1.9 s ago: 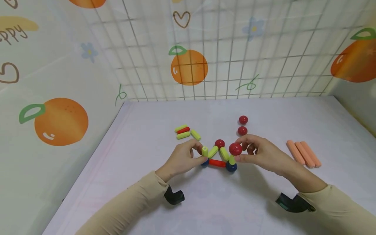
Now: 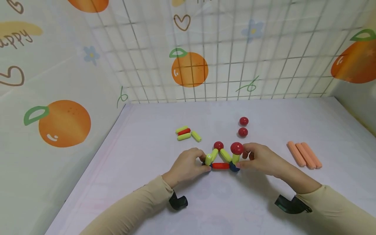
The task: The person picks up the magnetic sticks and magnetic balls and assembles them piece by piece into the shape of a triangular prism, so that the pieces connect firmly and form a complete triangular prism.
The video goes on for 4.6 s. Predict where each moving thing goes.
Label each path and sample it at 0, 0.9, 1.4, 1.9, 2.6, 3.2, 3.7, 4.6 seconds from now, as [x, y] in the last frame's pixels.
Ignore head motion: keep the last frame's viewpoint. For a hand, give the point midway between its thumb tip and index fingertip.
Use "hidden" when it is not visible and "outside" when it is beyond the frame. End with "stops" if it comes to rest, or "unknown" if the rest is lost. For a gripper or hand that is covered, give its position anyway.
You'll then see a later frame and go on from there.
magnetic stick-and-ball frame: [222, 159] [221, 154] [222, 153] [225, 151] stops
short yellow-green magnetic stick: [208, 159] [209, 157] [211, 156] [212, 154] stops
red magnetic ball: [243, 132] [243, 132] [243, 132] [243, 131] [251, 132] [230, 126] [217, 144] [216, 145]
short yellow-green magnetic stick: [184, 136] [184, 136] [184, 136] [184, 136] [185, 136] [184, 140] [182, 143] [183, 147]
left hand: [207, 166] [210, 167] [211, 166] [210, 160] [182, 139] [180, 143] [178, 146] [178, 150]
right hand: [236, 161] [233, 156] [241, 136] [241, 133] [248, 133] [229, 129] [216, 146] [215, 147]

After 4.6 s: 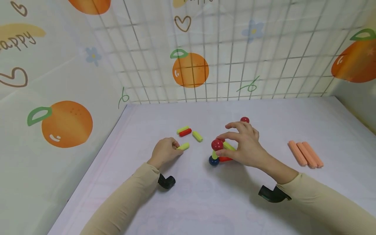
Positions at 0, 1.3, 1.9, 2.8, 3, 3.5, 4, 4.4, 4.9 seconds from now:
short yellow-green magnetic stick: [184, 147] [205, 133] [211, 138] [193, 144] [192, 145] [193, 145] [192, 145] [198, 138] [224, 136]
long peach magnetic stick: [313, 154] [313, 154] [313, 154] [313, 154] [316, 150] [318, 153] [275, 142] [246, 149] [243, 151]
left hand: [180, 150] [201, 139] [205, 142] [187, 147] [187, 147] [187, 147] [186, 148] [193, 142] [217, 141]
right hand: [217, 146] [236, 140] [279, 136] [316, 157] [319, 158] [326, 162] [280, 150] [253, 156] [250, 157]

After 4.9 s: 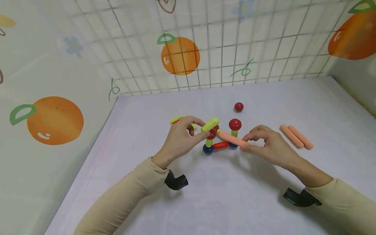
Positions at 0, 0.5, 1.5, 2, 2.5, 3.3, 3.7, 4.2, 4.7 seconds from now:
short yellow-green magnetic stick: [210, 125] [200, 121] hidden hidden hidden hidden hidden hidden hidden
long peach magnetic stick: [233, 139] [233, 139] [230, 139] [226, 139] [225, 140] [223, 139] [222, 139] stops
left hand: [205, 130] [195, 127] [211, 134] [208, 134] stops
right hand: [240, 145] [240, 145] [237, 144] [233, 145] [233, 146] [232, 142] [231, 142] [232, 135] [231, 126]

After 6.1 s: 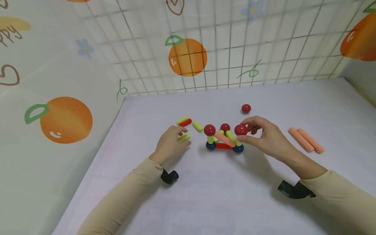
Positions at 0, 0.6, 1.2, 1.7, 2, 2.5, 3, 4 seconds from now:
short yellow-green magnetic stick: [184, 138] [183, 138] [207, 120] [226, 128] [224, 128] stops
left hand: [188, 137] [179, 141] [202, 125] [220, 130] [219, 131] [220, 132] [219, 133] [216, 132]

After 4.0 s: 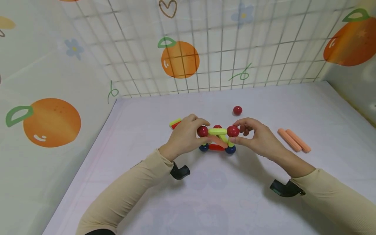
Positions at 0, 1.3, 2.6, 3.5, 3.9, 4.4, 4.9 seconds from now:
magnetic stick-and-ball frame: [218, 140] [205, 140] [212, 133] [209, 131] [209, 127] stops
short yellow-green magnetic stick: hidden [197, 126] [219, 122] [218, 120] stops
red magnetic ball: [203, 131] [196, 120] [219, 113] [218, 111] stops
short yellow-green magnetic stick: [217, 132] [198, 130] [210, 120] [207, 117] stops
long peach magnetic stick: [219, 142] hidden [209, 128] [207, 126] [206, 123] stops
short red magnetic stick: [175, 125] [175, 125] [177, 124] [177, 141] [196, 146] [218, 139] [224, 139]
left hand: [209, 134] [205, 143] [173, 127] [173, 144] [194, 148] [216, 143] [221, 142]
right hand: [230, 134] [210, 158] [222, 151] [218, 148] [224, 141] [266, 133] [256, 127]

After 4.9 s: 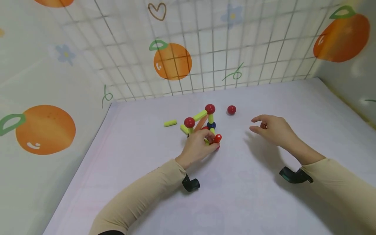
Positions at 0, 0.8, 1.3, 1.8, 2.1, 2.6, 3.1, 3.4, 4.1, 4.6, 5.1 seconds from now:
magnetic stick-and-ball frame: [203, 127] [203, 127] [203, 127] [203, 127] [203, 127] [203, 127] [203, 131] [203, 133] [204, 135] stops
short yellow-green magnetic stick: [211, 118] [211, 118] [211, 118] [211, 118] [211, 118] [211, 118] [209, 119] [207, 121] stops
short yellow-green magnetic stick: [200, 116] [200, 116] [200, 116] [200, 116] [200, 116] [200, 116] [200, 117] [199, 120] stops
red magnetic ball: [231, 110] [231, 110] [231, 110] [231, 110] [232, 111] [232, 111] [231, 111] [229, 111] [224, 119] [221, 130] [221, 132]
left hand: [216, 142] [212, 142] [211, 143] [211, 142] [210, 142] [189, 136] [190, 136] [191, 141] [194, 145] stops
right hand: [249, 125] [228, 109] [229, 111] [230, 112] [231, 113] [231, 113] [230, 114] [228, 113] [223, 123] [219, 133] [219, 135]

